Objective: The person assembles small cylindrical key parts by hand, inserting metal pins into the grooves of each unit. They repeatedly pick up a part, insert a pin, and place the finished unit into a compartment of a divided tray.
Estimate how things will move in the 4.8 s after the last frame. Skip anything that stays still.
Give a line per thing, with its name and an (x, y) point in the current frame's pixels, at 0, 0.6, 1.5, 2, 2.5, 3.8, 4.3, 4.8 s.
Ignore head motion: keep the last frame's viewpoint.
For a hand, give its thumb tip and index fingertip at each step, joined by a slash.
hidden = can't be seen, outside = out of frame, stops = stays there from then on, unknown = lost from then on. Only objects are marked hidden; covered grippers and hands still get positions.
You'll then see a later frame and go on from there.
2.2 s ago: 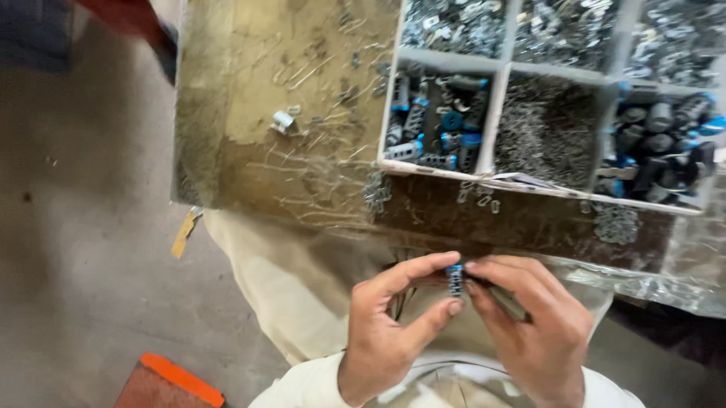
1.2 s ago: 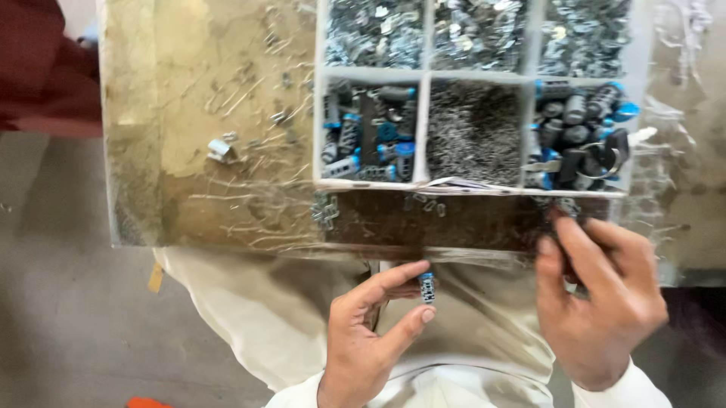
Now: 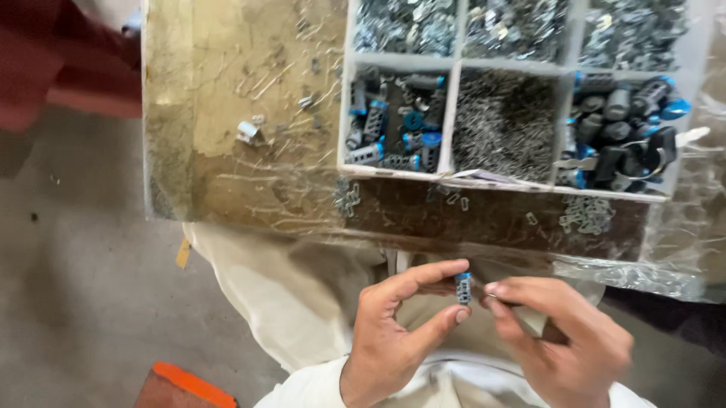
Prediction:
grey lock cylinder with blue cap: (463, 288) (468, 292) (465, 290) (463, 289) (465, 292) (472, 288) (458, 307) (459, 304)
bunch of black-headed keys on a ring: (635, 156) (635, 156) (635, 156) (635, 156) (635, 156) (635, 156) (635, 156) (533, 289)
left hand: (464, 316)/(462, 264) (469, 319)/(467, 266) (465, 317)/(464, 266) (467, 317)/(462, 265) (467, 319)/(462, 266) (458, 308)/(467, 263) (460, 326)/(456, 294) (457, 322)/(455, 295)
right hand: (497, 297)/(505, 281) (488, 303)/(487, 284) (477, 306)/(486, 290) (550, 268)/(561, 239) (486, 304)/(496, 285) (484, 296)/(491, 267) (641, 238)/(654, 201) (522, 286)/(514, 266)

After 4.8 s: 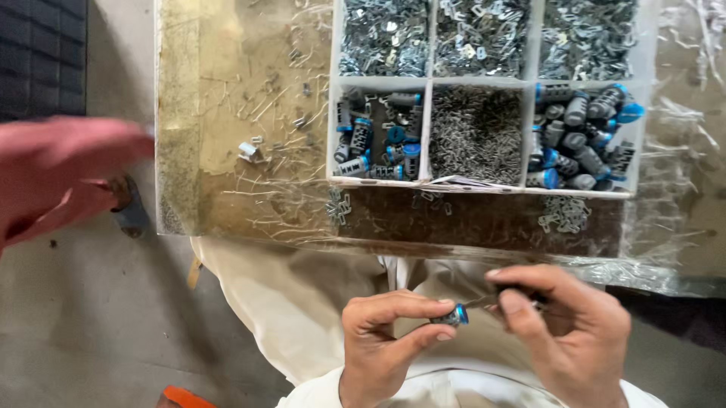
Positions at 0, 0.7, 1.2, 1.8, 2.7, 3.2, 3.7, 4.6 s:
bunch of black-headed keys on a ring: (517, 297) (493, 337) hidden hidden hidden hidden hidden hidden
grey lock cylinder with blue cap: (361, 136) (361, 136) (361, 136) (361, 136) (379, 203) (389, 242) (412, 124) (466, 65)
left hand: (449, 332)/(446, 306) (438, 343)/(423, 288) (412, 332)/(406, 293) (431, 348)/(428, 312) (390, 315)/(380, 265) (381, 270)/(396, 207) (422, 184)/(416, 118) (465, 127)/(484, 67)
right hand: (511, 296)/(503, 276) (465, 343)/(459, 306) (598, 317)/(608, 254) (531, 310)/(533, 258) (362, 128)/(366, 101) (414, 261)/(403, 208) (465, 169)/(462, 104) (495, 148)/(504, 109)

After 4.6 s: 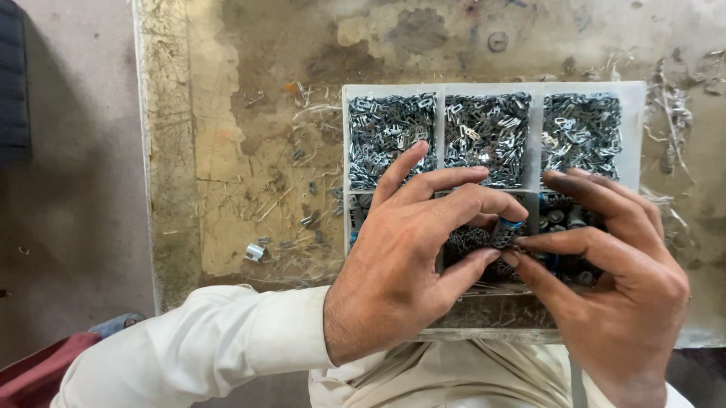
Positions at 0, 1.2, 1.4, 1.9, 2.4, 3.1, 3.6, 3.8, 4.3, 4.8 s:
grey lock cylinder with blue cap: (506, 232) (499, 229) (499, 229) (495, 233) (490, 232) (496, 223) (494, 222) (496, 224) (494, 228) (494, 231)
left hand: (493, 256)/(516, 206) (495, 260)/(517, 202) (493, 262)/(514, 208) (491, 265)/(520, 219) (485, 260)/(528, 219) (493, 257)/(520, 204) (495, 259)/(519, 203) (495, 260)/(519, 204) (494, 261)/(525, 210) (494, 265)/(526, 217)
right hand: (516, 256)/(528, 227) (529, 238)/(536, 223) (531, 241)/(538, 227) (536, 243)/(538, 228) (518, 239)/(539, 216) (520, 250)/(538, 229) (521, 248)/(533, 231) (518, 251)/(534, 234) stops

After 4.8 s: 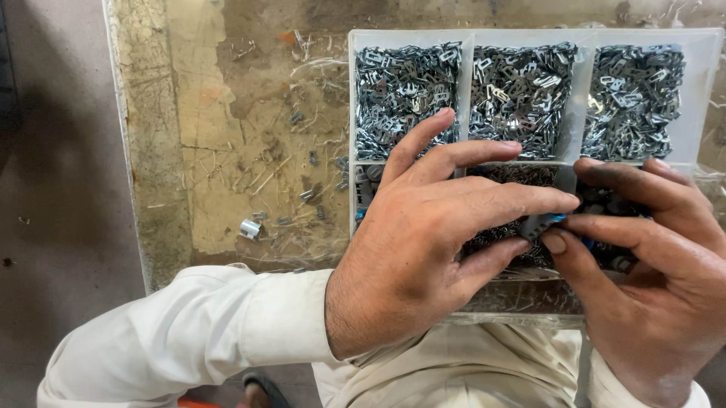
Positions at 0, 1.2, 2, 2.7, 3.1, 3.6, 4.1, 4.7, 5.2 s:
grey lock cylinder with blue cap: (541, 224) (543, 218) (541, 216) (546, 232) (542, 213) (545, 222) (541, 212) (537, 309) (491, 358)
left hand: (524, 256)/(570, 203) (523, 255)/(565, 189) (524, 246)/(565, 183) (529, 262)/(568, 200) (527, 244)/(567, 181) (530, 261)/(562, 195) (527, 244)/(569, 184) (520, 324)/(546, 293) (497, 372)/(494, 330)
right hand: (544, 237)/(570, 223) (562, 233)/(582, 213) (540, 242)/(560, 211) (552, 231)/(573, 225) (539, 238)/(561, 216) (558, 223)/(577, 227) (550, 237)/(571, 230) outside outside

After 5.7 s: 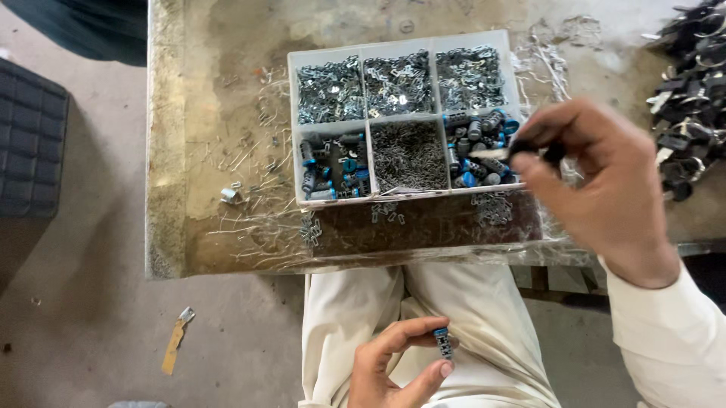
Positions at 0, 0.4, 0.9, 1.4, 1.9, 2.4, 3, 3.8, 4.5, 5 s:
grey lock cylinder with blue cap: (444, 343) (438, 343) (360, 305) (332, 304) (383, 302) (408, 310) (396, 304) (402, 301) (401, 305) (334, 298)
bunch of black-headed keys on a ring: (531, 151) (490, 171) (503, 179) stops
left hand: (448, 366)/(440, 322) (441, 368)/(434, 325) (367, 325)/(355, 285) (340, 323)/(327, 289) (391, 320)/(379, 283) (412, 330)/(406, 286) (401, 326)/(393, 284) (407, 323)/(400, 282) (404, 325)/(399, 282) (342, 318)/(331, 279)
right hand: (523, 161)/(525, 141) (485, 180)/(488, 158) (378, 283)/(363, 254) (347, 279)/(325, 246) (405, 307)/(401, 288) (419, 309)/(421, 296) (418, 273)/(418, 249) (430, 307)/(434, 291) (415, 306)/(412, 290) (346, 273)/(314, 241)

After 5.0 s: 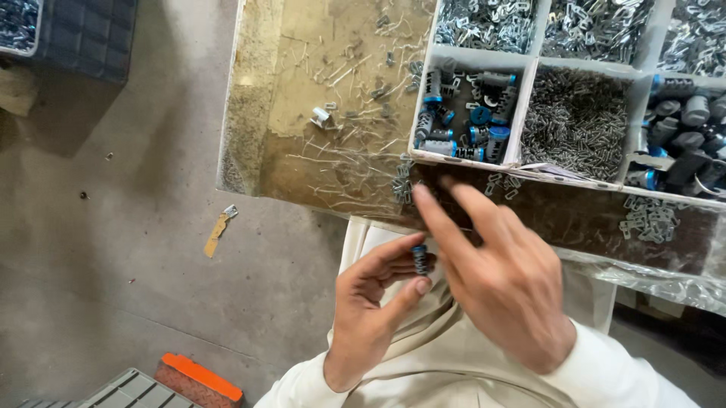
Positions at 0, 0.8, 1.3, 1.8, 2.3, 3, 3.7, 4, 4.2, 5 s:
grey lock cylinder with blue cap: (421, 260) (435, 262) (451, 270) (455, 274) (435, 263) (489, 286) (498, 294) (506, 296) stops
left hand: (427, 284)/(421, 237) (440, 287)/(433, 239) (456, 297)/(453, 247) (458, 300)/(455, 248) (441, 285)/(433, 240) (488, 314)/(488, 260) (500, 321)/(500, 272) (510, 323)/(508, 273) stops
right hand: (447, 237)/(428, 190) (466, 240)/(466, 210) (480, 281)/(484, 266) (479, 267)/(480, 246) (473, 257)/(480, 241) (502, 296)/(508, 278) (616, 271)/(637, 257) (597, 273)/(634, 245) (598, 277)/(637, 250) (532, 313)/(545, 300)

